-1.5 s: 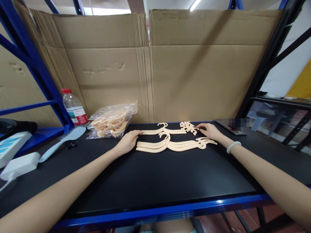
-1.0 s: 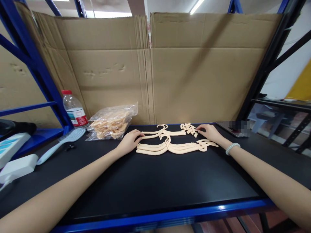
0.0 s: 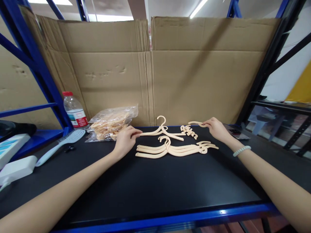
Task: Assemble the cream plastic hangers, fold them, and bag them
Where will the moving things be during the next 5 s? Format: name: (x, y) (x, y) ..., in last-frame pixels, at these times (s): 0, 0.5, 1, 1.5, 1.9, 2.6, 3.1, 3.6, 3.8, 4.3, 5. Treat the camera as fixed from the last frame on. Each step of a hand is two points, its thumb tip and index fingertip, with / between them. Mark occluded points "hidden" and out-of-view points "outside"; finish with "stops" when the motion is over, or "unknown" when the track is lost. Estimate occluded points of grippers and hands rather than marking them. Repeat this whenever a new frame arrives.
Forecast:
cream plastic hanger: (161, 128) (164, 126) (164, 126) (163, 127) (165, 129) (166, 130) (167, 132) (168, 131) (167, 128) (166, 127) (167, 140)
cream hanger extension piece: (196, 123) (201, 122) (197, 123) (206, 120) (204, 123) (199, 128) (197, 129) (200, 126) (201, 124) (203, 123) (205, 131)
left hand: (139, 133)/(142, 133) (139, 134)/(145, 131) (140, 138)/(145, 137) (140, 140)/(144, 138) (140, 141)/(145, 139) (141, 141)/(145, 139) (141, 140)/(145, 138) (141, 140)/(146, 139) (141, 140)/(146, 139) (148, 141)/(151, 140) (140, 147)/(139, 149)
right hand: (207, 124)/(202, 126) (194, 131)/(195, 129) (192, 131)/(193, 131) (194, 126)/(196, 128) (193, 133)/(193, 130) (193, 136)/(195, 137) (193, 137)/(196, 136) (191, 136)/(197, 135) (192, 135)/(197, 133) (194, 130)/(196, 129) (205, 130)/(203, 129)

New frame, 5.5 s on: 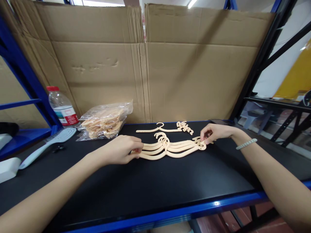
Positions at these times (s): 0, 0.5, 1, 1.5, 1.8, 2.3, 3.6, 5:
left hand: (136, 154)/(136, 157) (137, 153)/(137, 155) (140, 156)/(140, 155) (144, 156)/(145, 156) (142, 153)/(146, 151) (143, 156)/(148, 152) (147, 147)/(147, 147) (146, 144)/(147, 144)
right hand: (204, 145)/(202, 144) (205, 146)/(204, 144) (195, 150)/(190, 142) (191, 153)/(183, 142) (189, 151)/(184, 143) (187, 135)/(187, 135) (191, 125)/(191, 129) (191, 126)/(190, 129)

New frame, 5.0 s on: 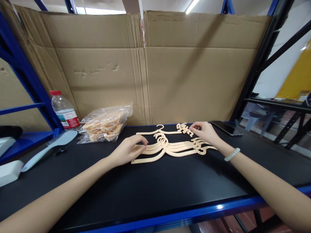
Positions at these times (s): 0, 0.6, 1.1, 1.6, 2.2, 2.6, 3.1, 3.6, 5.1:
cream plastic hanger: (160, 131) (160, 131) (158, 131) (155, 128) (153, 119) (157, 123) (159, 128) (160, 132) (162, 124)
cream hanger extension piece: hidden (191, 132) (192, 132) (193, 131) (195, 123) (196, 116) (195, 119) (192, 124) (197, 121)
left hand: (145, 146)/(146, 146) (141, 139)/(143, 137) (138, 135)/(142, 133) (136, 137)/(137, 138) (137, 137)/(137, 135) (138, 140)/(142, 138) (138, 141)/(142, 139) (138, 141)/(142, 140) (143, 141)/(147, 138)
right hand: (190, 128)/(190, 131) (190, 129)/(190, 131) (190, 134)/(194, 136) (194, 133)/(197, 135) (201, 123)/(202, 124) (198, 122)/(199, 121) (188, 129)/(190, 127) (186, 132)/(189, 132) (187, 130)/(192, 128)

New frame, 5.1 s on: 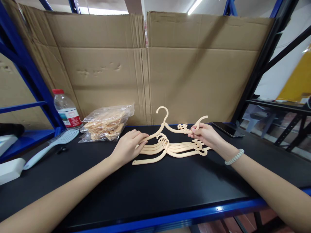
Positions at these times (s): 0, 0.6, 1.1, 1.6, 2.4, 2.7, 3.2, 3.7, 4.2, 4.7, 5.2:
cream plastic hanger: (166, 152) (166, 152) (166, 152) (166, 152) (167, 148) (167, 147) stops
cream plastic hanger: (164, 124) (160, 129) (163, 136) (167, 150) (166, 144) (166, 143) stops
cream hanger extension piece: (206, 150) (206, 150) (206, 150) (206, 150) (207, 146) (208, 144) (209, 144) (209, 144) (209, 144) (205, 145) (205, 145)
cream hanger extension piece: (199, 122) (200, 120) (203, 134) (206, 145) (203, 141) (203, 139) (203, 138) (203, 138) (203, 139) hidden hidden
stack of cream plastic hangers: (165, 146) (165, 146) (165, 146) (165, 146) (165, 140) (165, 140) stops
left hand: (145, 140)/(149, 138) (141, 146)/(142, 146) (141, 148)/(140, 150) (140, 163)/(139, 166) (149, 152)/(152, 147) (151, 152)/(153, 142) (151, 151)/(154, 141) (150, 150)/(154, 141) (150, 151)/(153, 141) (150, 150)/(153, 141) (150, 147)/(153, 144)
right hand: (189, 131)/(194, 129) (194, 124)/(192, 120) (206, 130)/(201, 127) (206, 150)/(202, 147) (183, 138)/(180, 133) (176, 150)/(173, 138) (176, 149)/(173, 137) (176, 149)/(173, 137) (176, 150)/(174, 137) (191, 128)/(188, 128) (187, 132)/(185, 130)

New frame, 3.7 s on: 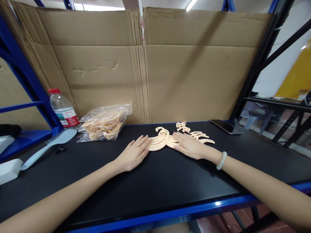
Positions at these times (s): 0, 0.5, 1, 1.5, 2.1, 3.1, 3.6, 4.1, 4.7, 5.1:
cream plastic hanger: (166, 144) (166, 145) (166, 144) (166, 144) (166, 144) (166, 144) (166, 144) (167, 141) (174, 130) (176, 128)
cream hanger extension piece: hidden (187, 128) (187, 128) (187, 128) (185, 127) (155, 150) (130, 136) (130, 132) stops
left hand: (149, 149)/(152, 139) (148, 149)/(152, 139) (148, 148)/(151, 140) (148, 146)/(151, 142) (150, 146)/(154, 143) (164, 153)/(162, 156) (147, 140)/(147, 140) (147, 138)/(144, 138) (146, 138)/(142, 139) (145, 139)/(140, 140)
right hand: (174, 147)/(171, 136) (174, 148)/(172, 135) (189, 126)/(186, 126) (186, 130)/(184, 128) (187, 128)/(185, 129) (164, 152)/(165, 152) (174, 144)/(175, 145) (173, 143)/(176, 144) (176, 138)/(177, 136) (178, 135)/(178, 134)

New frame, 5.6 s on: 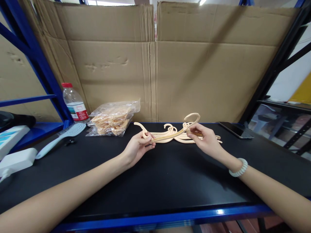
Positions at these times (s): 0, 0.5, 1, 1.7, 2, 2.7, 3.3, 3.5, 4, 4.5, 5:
cream plastic hanger: (188, 129) (189, 130) (188, 129) (186, 127) (187, 124) (177, 147) stops
cream hanger extension piece: hidden hidden hidden (225, 142) (228, 146) (234, 157) hidden hidden hidden hidden hidden
cream hanger extension piece: (142, 129) (142, 130) (142, 129) (137, 134) (138, 136) (132, 163) (129, 162) (130, 159) (130, 157) stops
left hand: (153, 137)/(150, 138) (152, 139)/(147, 138) (152, 141)/(148, 138) (153, 142)/(146, 141) (158, 140)/(152, 143) (169, 174)/(169, 174) (156, 166)/(167, 166) (156, 165)/(167, 165) (154, 164)/(166, 164) (154, 164)/(166, 164) (159, 161)/(167, 161)
right hand: (188, 133)/(188, 133) (189, 134)/(187, 134) (189, 134)/(187, 133) (188, 135)/(186, 133) (190, 131)/(188, 124) (184, 155)/(188, 155) (187, 156)/(188, 156) (188, 156)/(189, 156) (188, 156)/(190, 156) (188, 156)/(190, 157) (188, 161)/(185, 151)

